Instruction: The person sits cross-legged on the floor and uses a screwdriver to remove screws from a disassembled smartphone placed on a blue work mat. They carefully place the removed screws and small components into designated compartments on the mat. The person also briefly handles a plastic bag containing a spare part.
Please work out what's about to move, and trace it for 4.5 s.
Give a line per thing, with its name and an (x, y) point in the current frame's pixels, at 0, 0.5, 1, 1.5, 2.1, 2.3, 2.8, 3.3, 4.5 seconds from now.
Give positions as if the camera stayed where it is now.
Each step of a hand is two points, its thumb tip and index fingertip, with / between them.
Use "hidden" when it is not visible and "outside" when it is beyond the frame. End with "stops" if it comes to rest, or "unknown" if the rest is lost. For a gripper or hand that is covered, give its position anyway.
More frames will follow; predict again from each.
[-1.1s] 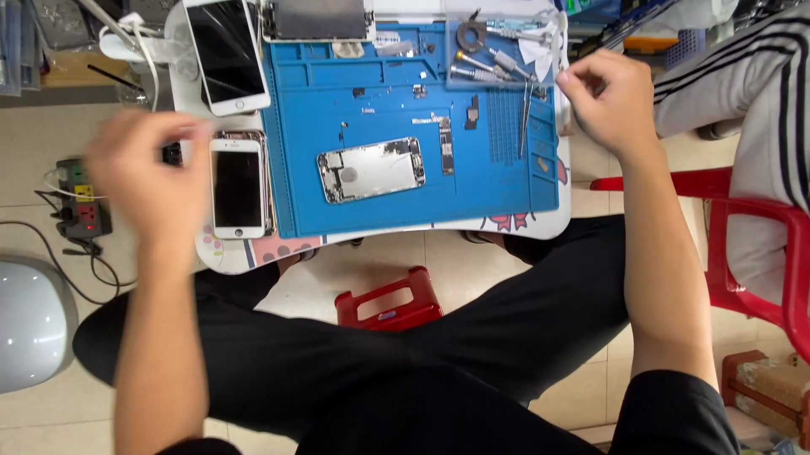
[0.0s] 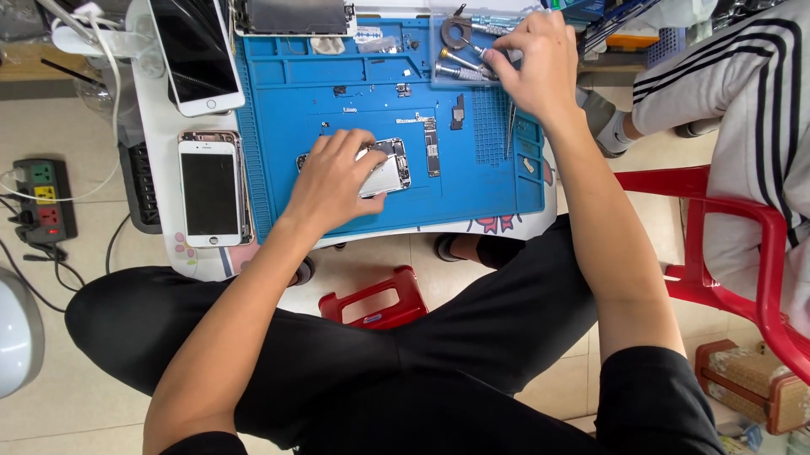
silver precision screwdriver: (504, 58) (496, 43) (450, 112) (410, 130) (410, 129) (409, 131) (407, 134) (402, 133) hidden
right hand: (486, 48)/(495, 44) (486, 40)/(495, 41) (432, 114)/(432, 110) (397, 133)/(397, 128) (397, 132)/(397, 126) (395, 134)/(396, 127) (393, 137)/(394, 128) (392, 137)/(391, 126) (383, 114)/(388, 119)

